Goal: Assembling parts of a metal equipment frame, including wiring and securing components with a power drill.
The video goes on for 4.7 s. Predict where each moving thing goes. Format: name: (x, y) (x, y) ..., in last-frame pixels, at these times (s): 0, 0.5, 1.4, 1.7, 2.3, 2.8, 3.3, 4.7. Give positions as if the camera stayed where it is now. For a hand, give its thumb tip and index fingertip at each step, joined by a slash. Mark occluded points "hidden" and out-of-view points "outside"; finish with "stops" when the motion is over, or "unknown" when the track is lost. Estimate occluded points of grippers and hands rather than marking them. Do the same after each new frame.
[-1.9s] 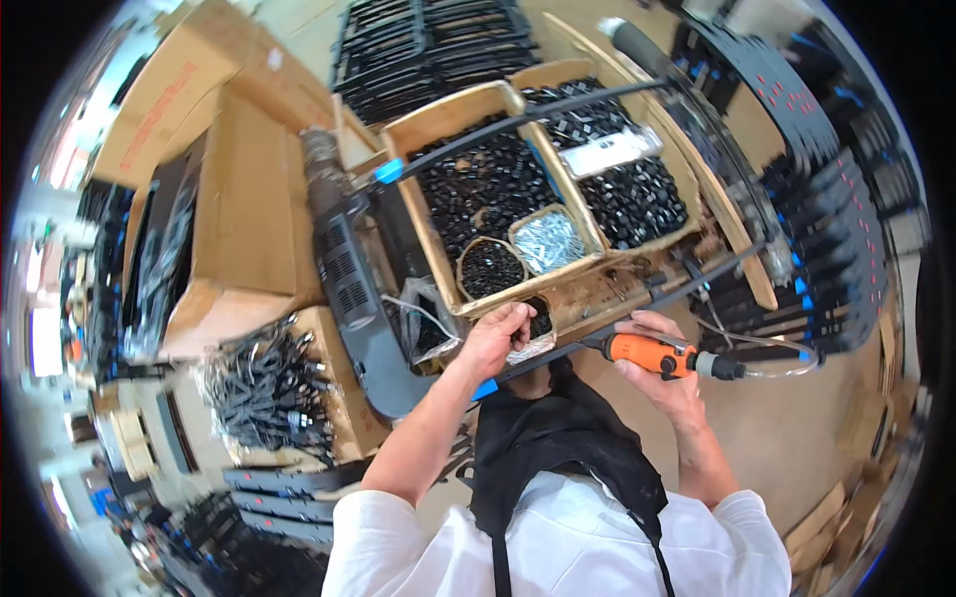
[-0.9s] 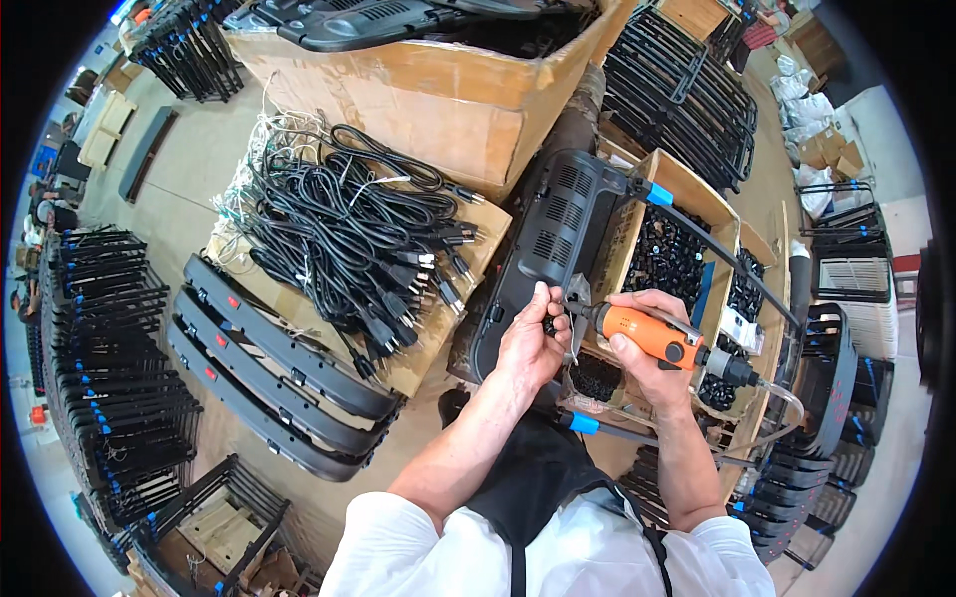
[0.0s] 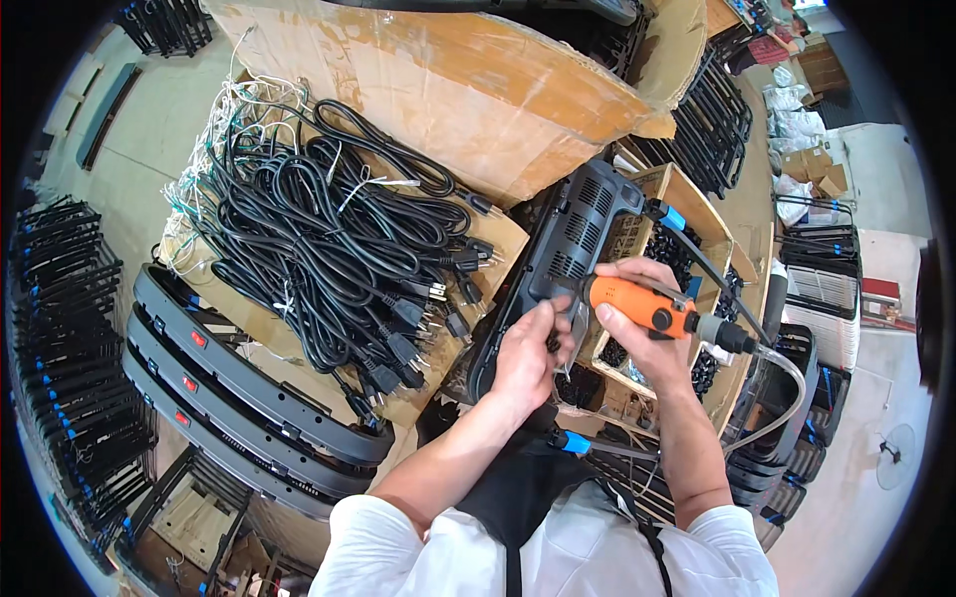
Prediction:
orange pneumatic screwdriver: (648, 307) (644, 289) (626, 279) (603, 283) (588, 279) (672, 384) (663, 470) (611, 496)
handful of small black screws: (554, 342) hidden hidden hidden hidden (539, 401) (550, 438) (532, 471)
left hand: (541, 304)/(561, 304) (501, 360)/(479, 337) (506, 346)/(488, 340) (506, 346)/(489, 343) (508, 341)/(490, 348) (537, 370)/(552, 381) (556, 413)/(569, 415) (533, 443)/(545, 452)
right hand: (601, 312)/(621, 268) (604, 297)/(618, 249) (583, 294)/(590, 250) (566, 296)/(568, 259) (553, 294)/(552, 256) (643, 386)/(667, 342) (640, 474)/(664, 439) (579, 491)/(608, 466)

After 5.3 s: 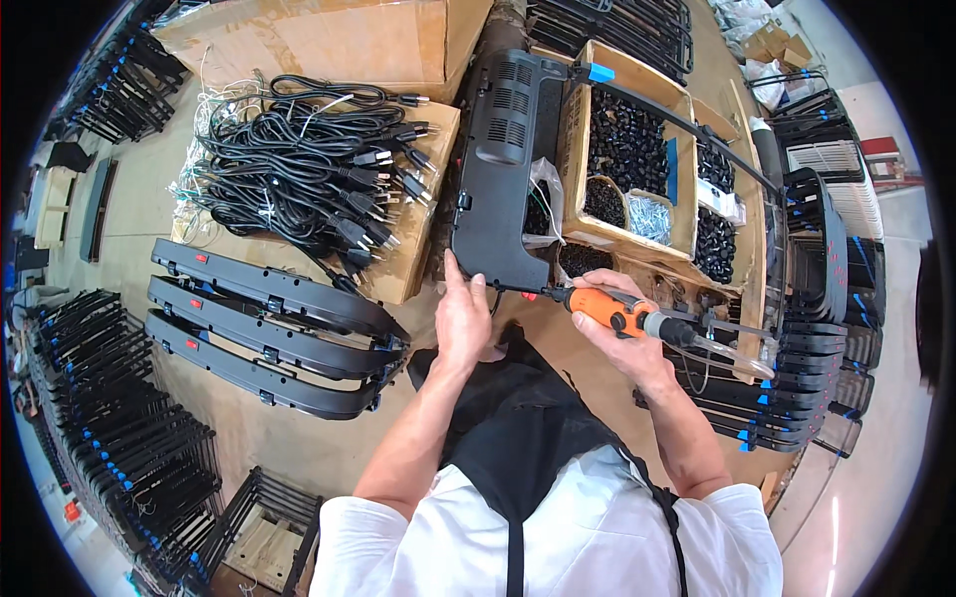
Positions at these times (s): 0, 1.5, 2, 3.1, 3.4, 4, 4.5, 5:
orange pneumatic screwdriver: (615, 313) (601, 321) (591, 316) (559, 285) (567, 273) (531, 218) (507, 218) (550, 207)
handful of small black screws: hidden (510, 323) (517, 327) (495, 328) (489, 304) (501, 276) (492, 304) (481, 289)
left hand: (475, 278)/(440, 252) (499, 288)/(515, 296) (505, 291)/(526, 299) (494, 299)/(504, 299) (477, 266)/(492, 275) (481, 248)/(503, 247) (487, 269)/(502, 275) (464, 251)/(483, 257)
right hand: (580, 318)/(589, 281) (561, 336)/(567, 290) (551, 329)/(557, 283) (525, 301)/(525, 262) (530, 291)/(533, 242) (496, 239)/(495, 192) (475, 241)/(468, 212) (509, 230)/(511, 179)

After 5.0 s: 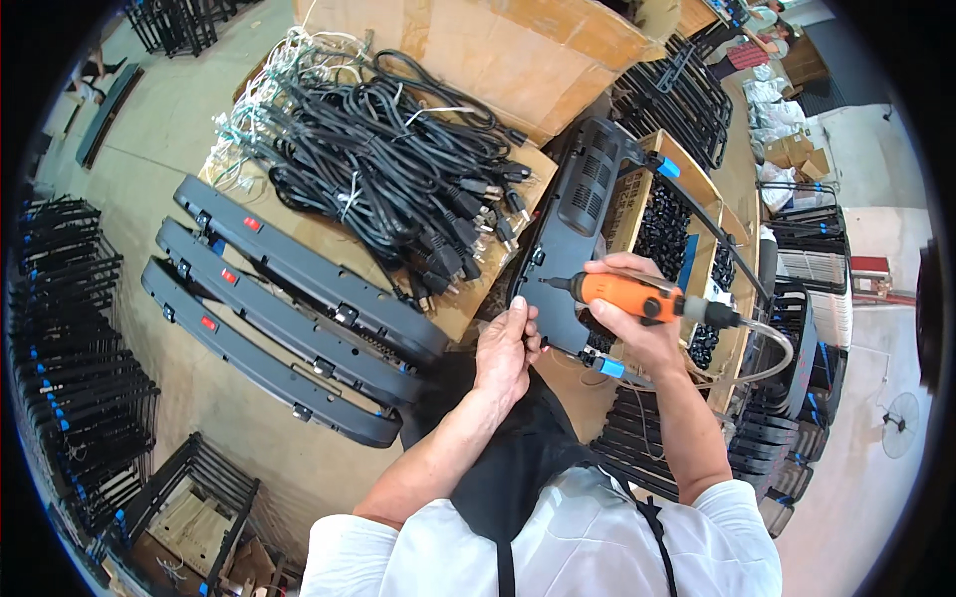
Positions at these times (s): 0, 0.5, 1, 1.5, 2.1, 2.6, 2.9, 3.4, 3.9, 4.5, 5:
orange pneumatic screwdriver: (635, 298) (726, 235) (716, 151) (689, 145) (688, 144) (702, 144) (706, 143) (689, 122) (667, 112) stops
handful of small black screws: (527, 342) (625, 239) (653, 214) (631, 213) (630, 201) (629, 191) (625, 173) (633, 167) (638, 199) (622, 204) (615, 185)
left hand: (521, 303)/(535, 312) (622, 208)/(632, 214) (649, 188)/(656, 193) (633, 190)/(637, 192) (622, 172)/(632, 181) (620, 165)/(630, 172) (611, 147)/(623, 153) (614, 146)/(631, 149) (634, 174)/(643, 180) (622, 180)/(624, 183) (603, 157)/(615, 165)
right hand: (594, 307)/(607, 262) (699, 237)/(706, 204) (697, 148)/(699, 131) (670, 149)/(670, 136) (669, 149)/(669, 137) (681, 145)/(681, 126) (686, 145)/(683, 122) (667, 124)/(666, 104) (646, 122)/(644, 107) (646, 121)/(643, 107) (641, 118)/(641, 100)

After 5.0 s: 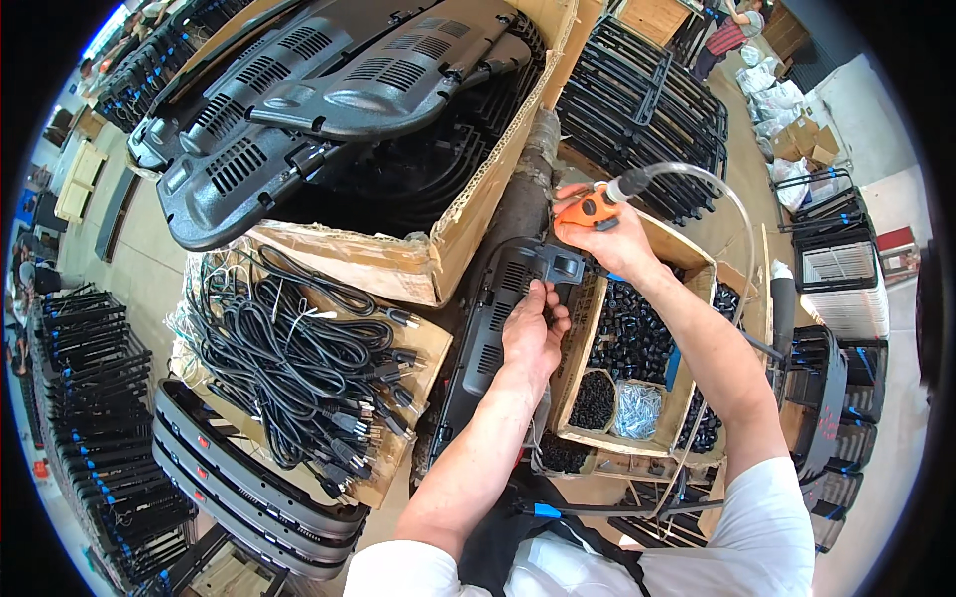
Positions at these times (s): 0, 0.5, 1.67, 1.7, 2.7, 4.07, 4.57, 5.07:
orange pneumatic screwdriver: (592, 207) (602, 252) (529, 243) (529, 245) (713, 583) (616, 464) stops
black metal frame with vented plastic cover: (482, 361) (482, 361) (482, 361) (482, 361) (482, 361) (479, 342) (452, 477) hidden
handful of small black screws: (550, 315) (529, 302) (556, 392) (556, 393) (576, 460) hidden hidden hidden
left hand: (532, 283)/(549, 289) (509, 273)/(522, 270) (539, 361)/(562, 365) (540, 366)/(562, 368) (586, 441)/(587, 438) (571, 512)/(556, 510) (524, 543)/(538, 538) outside
right hand: (561, 235)/(563, 201) (566, 276)/(562, 229) (505, 270)/(504, 244) (504, 270)/(503, 245) (690, 574)/(720, 545) (654, 266)/(656, 273) (840, 329)/(832, 324) unknown

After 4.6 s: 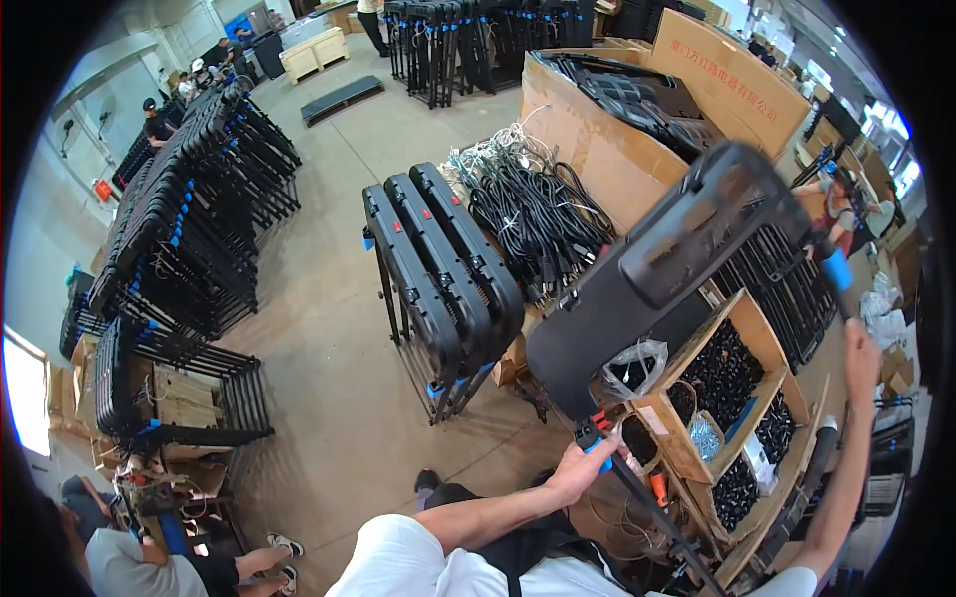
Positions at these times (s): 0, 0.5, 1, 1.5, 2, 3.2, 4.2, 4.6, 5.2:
black metal frame with vented plastic cover: (650, 276) (258, 152) (363, 310) (382, 292) (385, 312) (385, 312) (385, 312) hidden hidden
black metal frame with blue clips and open top: hidden hidden hidden hidden hidden outside (660, 499) (686, 496) (729, 582)
left hand: (615, 436)/(620, 448) (328, 291)/(346, 288) (335, 276)/(337, 271) (364, 272)/(354, 258) (390, 437)/(383, 444) outside (594, 334)/(590, 340) (570, 321)/(562, 308) (705, 402)/(701, 395)

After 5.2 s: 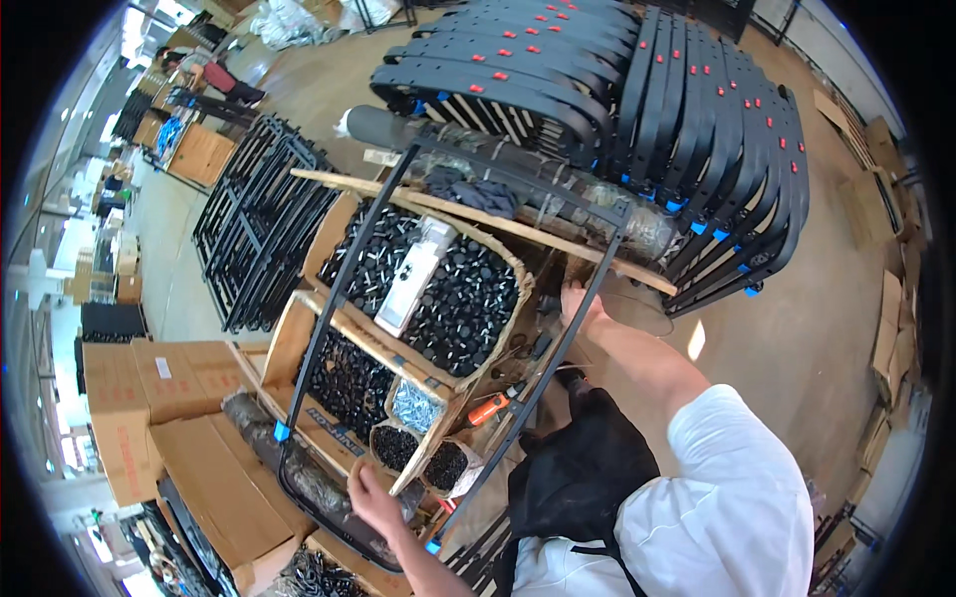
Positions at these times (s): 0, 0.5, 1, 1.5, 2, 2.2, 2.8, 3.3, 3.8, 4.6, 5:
black pneumatic rivet gun: (575, 273) (694, 246) (676, 215) (676, 214) (677, 223) (676, 223) (593, 150) (363, 102) (361, 101) (363, 113) (305, 150)
left hand: (365, 470)/(363, 464) (630, 193)/(638, 185) (652, 181)/(655, 183) (660, 194)/(661, 196) (657, 203)/(659, 202) (660, 199)/(662, 198) (606, 124)/(612, 127) (358, 83)/(373, 85) (360, 86)/(375, 87) (367, 94)/(383, 97) (320, 118)/(339, 118)
right hand: (563, 316)/(571, 296) (680, 264)/(683, 262) (658, 232)/(676, 243) (663, 238)/(669, 224) (662, 251)/(675, 254) (665, 251)/(676, 252) (602, 182)/(627, 189) (379, 118)/(402, 116) (387, 117)/(408, 118) (399, 129)/(407, 129) (357, 148)/(376, 144)

